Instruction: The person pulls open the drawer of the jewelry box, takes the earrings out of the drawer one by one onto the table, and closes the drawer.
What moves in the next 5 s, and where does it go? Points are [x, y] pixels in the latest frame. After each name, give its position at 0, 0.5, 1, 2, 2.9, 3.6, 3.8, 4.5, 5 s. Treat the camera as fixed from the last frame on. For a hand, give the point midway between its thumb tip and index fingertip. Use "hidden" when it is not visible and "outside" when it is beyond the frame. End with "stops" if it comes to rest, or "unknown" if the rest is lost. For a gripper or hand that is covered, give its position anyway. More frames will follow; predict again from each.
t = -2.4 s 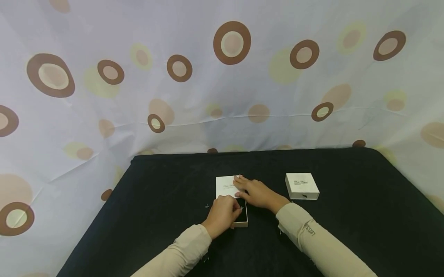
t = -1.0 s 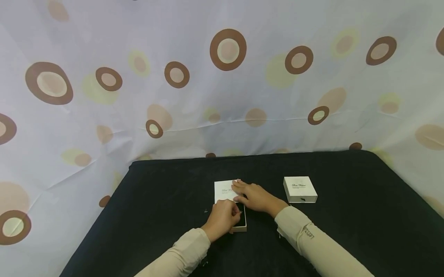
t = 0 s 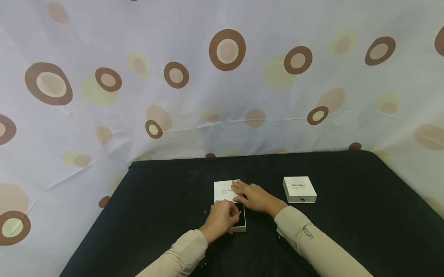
small silver stud earring: [240, 213] [240, 212] [240, 213] [240, 212] [241, 212] [240, 211] [240, 210] [236, 204] [231, 203]
left hand: [244, 211] [242, 209] [243, 209] [244, 209] [244, 209] [244, 209] [243, 208] [240, 203] [235, 203]

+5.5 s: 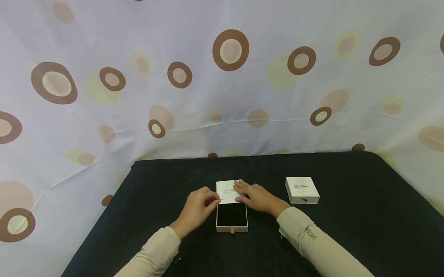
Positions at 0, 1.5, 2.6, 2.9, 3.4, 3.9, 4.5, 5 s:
small silver stud earring: [220, 201] [202, 208] stops
left hand: [225, 199] [207, 205] [208, 210] [208, 209] [207, 209] [207, 208] [218, 217] [233, 233]

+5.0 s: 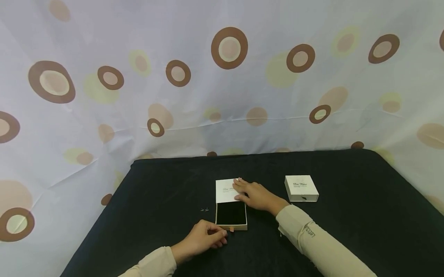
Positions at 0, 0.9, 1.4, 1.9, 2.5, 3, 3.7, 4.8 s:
left hand: [232, 232] [242, 229] [243, 229] [244, 228] stops

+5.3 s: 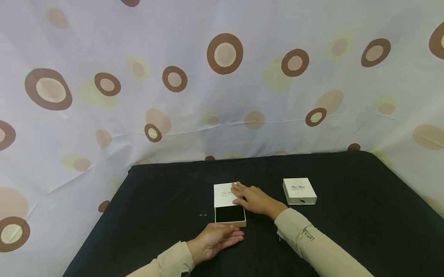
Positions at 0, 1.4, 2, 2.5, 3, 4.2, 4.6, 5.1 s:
left hand: [242, 225] [241, 222] [241, 221] [241, 219] [241, 218] [241, 216] stops

